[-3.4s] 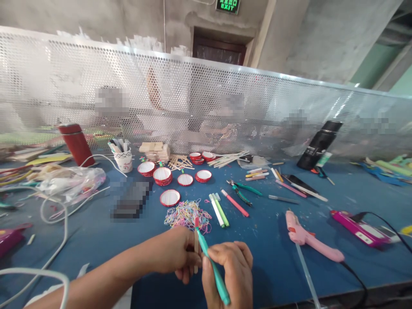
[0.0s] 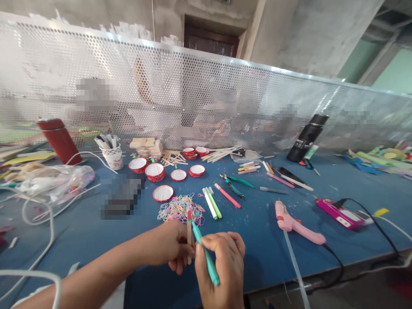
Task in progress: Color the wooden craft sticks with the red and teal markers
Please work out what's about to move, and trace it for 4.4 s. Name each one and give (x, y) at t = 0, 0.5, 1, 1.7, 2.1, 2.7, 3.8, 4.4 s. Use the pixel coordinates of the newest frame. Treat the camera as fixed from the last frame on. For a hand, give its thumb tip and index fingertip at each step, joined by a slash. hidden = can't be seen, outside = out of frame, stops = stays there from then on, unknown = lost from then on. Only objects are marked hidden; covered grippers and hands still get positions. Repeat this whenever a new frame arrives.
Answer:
teal marker: (205, 252) (205, 255) (205, 256) (204, 254) (204, 255) (205, 254) (202, 252) (209, 242)
right hand: (203, 247)/(201, 248) (202, 249)/(200, 249) (203, 246)/(201, 247) (201, 247)/(199, 247) (202, 248)/(200, 247) (199, 246)/(196, 241) (196, 248)/(193, 239) (204, 242)/(200, 233)

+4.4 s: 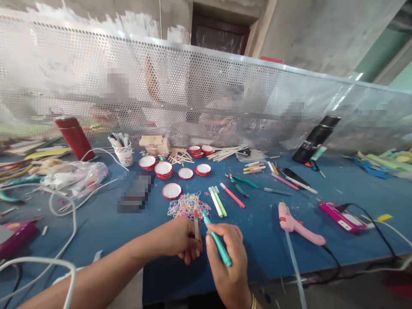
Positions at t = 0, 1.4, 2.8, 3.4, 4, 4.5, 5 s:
teal marker: (217, 239) (214, 244) (213, 243) (211, 247) (211, 245) (215, 245) (216, 249)
right hand: (213, 239)/(209, 232) (210, 238)/(208, 240) (212, 237)/(208, 239) (210, 240)/(207, 242) (209, 237)/(206, 240) (210, 238)/(208, 239) (212, 242)/(209, 238)

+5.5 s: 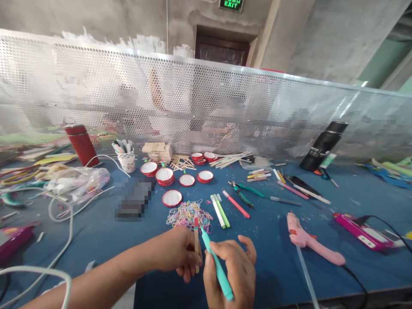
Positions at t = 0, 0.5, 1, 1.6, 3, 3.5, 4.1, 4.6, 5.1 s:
right hand: (213, 254)/(210, 250) (212, 254)/(210, 259) (209, 252)/(206, 259) (208, 252)/(205, 261) (208, 253)/(206, 263) (208, 253)/(207, 262) (208, 252)/(207, 264) (210, 252)/(207, 260) (211, 252)/(207, 259)

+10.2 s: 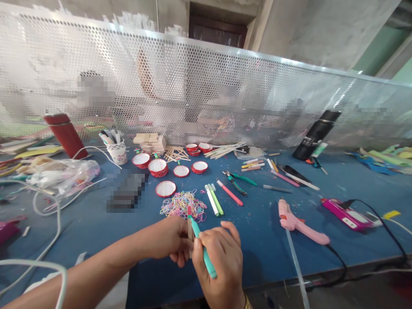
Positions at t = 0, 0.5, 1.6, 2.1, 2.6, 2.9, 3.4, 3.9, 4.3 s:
right hand: (201, 239)/(198, 248) (202, 238)/(197, 242) (202, 236)/(198, 241) (201, 237)/(197, 239) (204, 237)/(199, 242) stops

